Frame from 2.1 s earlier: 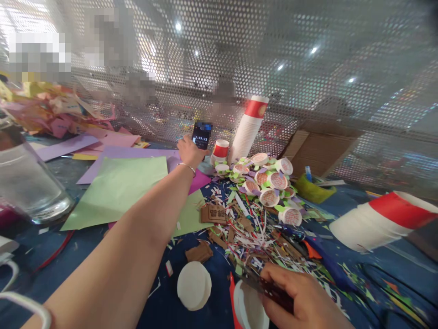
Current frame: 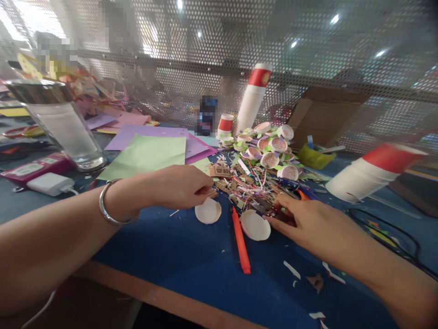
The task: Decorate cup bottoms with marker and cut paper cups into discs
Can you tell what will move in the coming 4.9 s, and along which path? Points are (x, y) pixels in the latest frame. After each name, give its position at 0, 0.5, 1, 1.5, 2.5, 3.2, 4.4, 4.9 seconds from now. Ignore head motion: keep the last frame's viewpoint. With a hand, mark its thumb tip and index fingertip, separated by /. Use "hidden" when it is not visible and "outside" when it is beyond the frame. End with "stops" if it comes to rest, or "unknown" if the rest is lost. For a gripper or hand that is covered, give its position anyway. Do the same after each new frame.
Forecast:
white paper cup bottom disc: (208, 211) (224, 182) (251, 214) (246, 202) (250, 203) (221, 196) (217, 181) (178, 203)
white paper cup bottom disc: (255, 225) (255, 225) (257, 224) (247, 208) (252, 209) (222, 204) (214, 214) (214, 214)
dark red thread snips: (281, 216) hidden hidden hidden hidden hidden (293, 226) hidden
left hand: (199, 196)/(196, 198) (218, 179)/(223, 167) (256, 211)/(249, 211) (250, 204)/(248, 202) (253, 212)/(258, 193) (221, 184)/(224, 186) (212, 173)/(213, 174) (191, 180)/(191, 185)
right hand: (267, 215)/(279, 217) (263, 217)/(273, 230) (264, 203)/(271, 216) (265, 200)/(262, 199) (267, 199)/(268, 209) (261, 202)/(260, 210) unknown

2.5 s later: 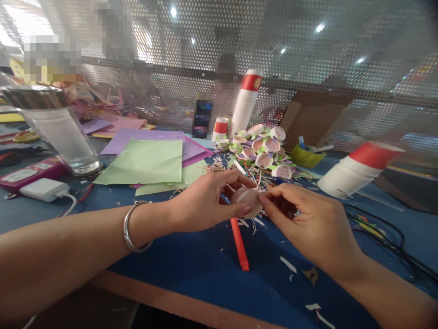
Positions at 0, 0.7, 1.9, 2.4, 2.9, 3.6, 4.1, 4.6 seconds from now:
white paper cup bottom disc: (246, 201) (218, 196) (215, 181) (177, 204) stops
white paper cup bottom disc: (248, 207) (220, 203) (216, 221) stops
dark red thread snips: hidden hidden (288, 222) hidden hidden hidden (278, 203) (272, 198)
small brown corrugated cardboard piece: (208, 194) (208, 194) (208, 194) (208, 194) (208, 194) (213, 197) (228, 176) (237, 180)
left hand: (250, 209)/(253, 191) (218, 184)/(221, 187) (210, 174)/(210, 175) (189, 182)/(189, 186) (209, 197)/(202, 196) (215, 203)/(204, 199) (228, 182)/(229, 167) (242, 184)/(236, 183)

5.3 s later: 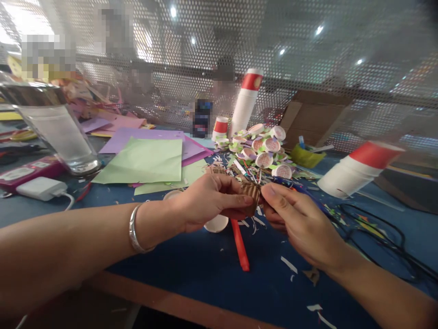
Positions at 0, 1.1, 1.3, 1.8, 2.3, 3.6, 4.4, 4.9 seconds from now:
dark red thread snips: (264, 195) (266, 190) (264, 190) (266, 189) (265, 192) (263, 194) (262, 194) (271, 186)
left hand: (258, 200)/(248, 203) (259, 187)/(247, 193) (258, 185)/(246, 191) (258, 186)/(251, 193) (258, 190)/(254, 195) (262, 193)/(252, 199) (263, 199)/(255, 204) (262, 207)/(258, 208)
right hand: (264, 187)/(273, 211) (269, 188)/(271, 210) (266, 187)/(268, 208) (269, 188)/(277, 211) (269, 191)/(277, 215) (268, 193)/(276, 218) (265, 195)/(274, 218) (264, 191)/(262, 200)

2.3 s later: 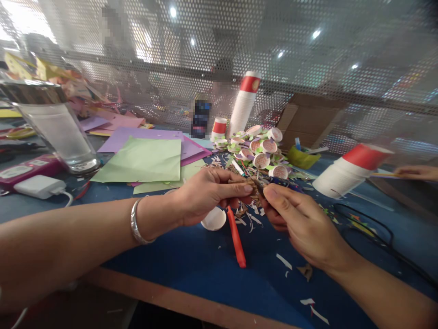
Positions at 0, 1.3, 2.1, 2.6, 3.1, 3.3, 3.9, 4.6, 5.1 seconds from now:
dark red thread snips: (261, 191) (260, 192) (258, 193) (267, 185) (267, 182) (265, 191) (263, 194) (264, 194) (267, 196)
left hand: (255, 189)/(251, 194) (259, 192)/(249, 198) (260, 197)/(252, 202) (259, 205)/(255, 206) (260, 195)/(255, 200) (258, 191)/(254, 198) (260, 197)/(258, 202) (261, 199)/(259, 204) (263, 199)/(259, 207)
right hand: (265, 189)/(273, 213) (264, 192)/(272, 215) (261, 194)/(270, 216) (261, 190)/(258, 198) (271, 186)/(266, 203) (270, 185)/(267, 208) (266, 189)/(270, 214) stops

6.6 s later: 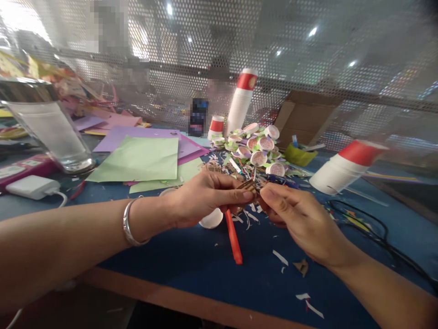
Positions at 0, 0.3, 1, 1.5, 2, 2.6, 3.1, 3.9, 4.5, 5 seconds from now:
dark red thread snips: (259, 195) (258, 196) (259, 195) (256, 196) (255, 198) (256, 190) (266, 181) (258, 184) (272, 193) (269, 186)
small brown corrugated cardboard piece: (247, 187) (248, 191) (247, 189) (245, 190) (244, 193) (242, 184) (236, 179) (243, 188) (236, 179) (231, 172)
left hand: (259, 196)/(250, 209) (259, 200)/(252, 208) (257, 194)/(247, 199) (254, 194)/(244, 201) (254, 203)/(250, 207) (251, 188)/(247, 193) (247, 187)/(242, 191) (257, 184)/(242, 196) (247, 201)/(251, 207) (241, 178)/(240, 184)
right hand: (262, 191)/(270, 214) (261, 193)/(271, 216) (261, 194)/(270, 218) (259, 194)/(269, 218) (258, 199)/(272, 224) (262, 189)/(267, 215) (256, 188)/(256, 197) (250, 193)/(251, 203) (261, 203)/(267, 220) (251, 190)/(258, 200)

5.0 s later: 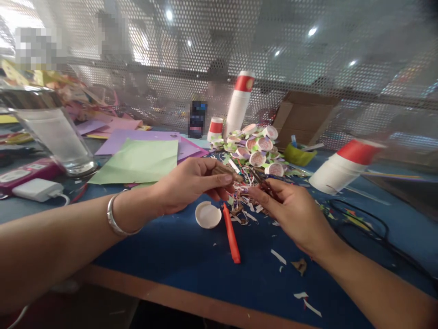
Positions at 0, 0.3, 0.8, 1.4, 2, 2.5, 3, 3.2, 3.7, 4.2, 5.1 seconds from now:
dark red thread snips: (264, 186) (265, 185) (262, 184) (252, 190) (250, 194) (250, 193) (251, 193) (253, 192) (253, 193) (252, 194) (262, 186)
small brown corrugated cardboard piece: (227, 173) (230, 188) (238, 186) (242, 188) (241, 192) (241, 190) (242, 193) (243, 192) (245, 191) (243, 194) (241, 193)
left hand: (236, 178)/(236, 184) (246, 197)/(236, 202) (244, 194)/(239, 198) (246, 194)/(247, 200) (250, 191)/(246, 204) (252, 191)/(246, 200) (252, 192)/(247, 200) (253, 190)/(246, 198) (252, 191)/(245, 199) (256, 192)/(244, 203) (248, 197)/(237, 205)
right hand: (247, 189)/(254, 199) (246, 189)/(246, 194) (248, 189)/(248, 195) (254, 187)/(266, 212) (252, 191)/(264, 215) (252, 190)/(263, 214) (254, 191)/(258, 215) (256, 191)/(258, 213) (256, 193)/(266, 217) (254, 193)/(263, 219) (248, 193)/(248, 197)

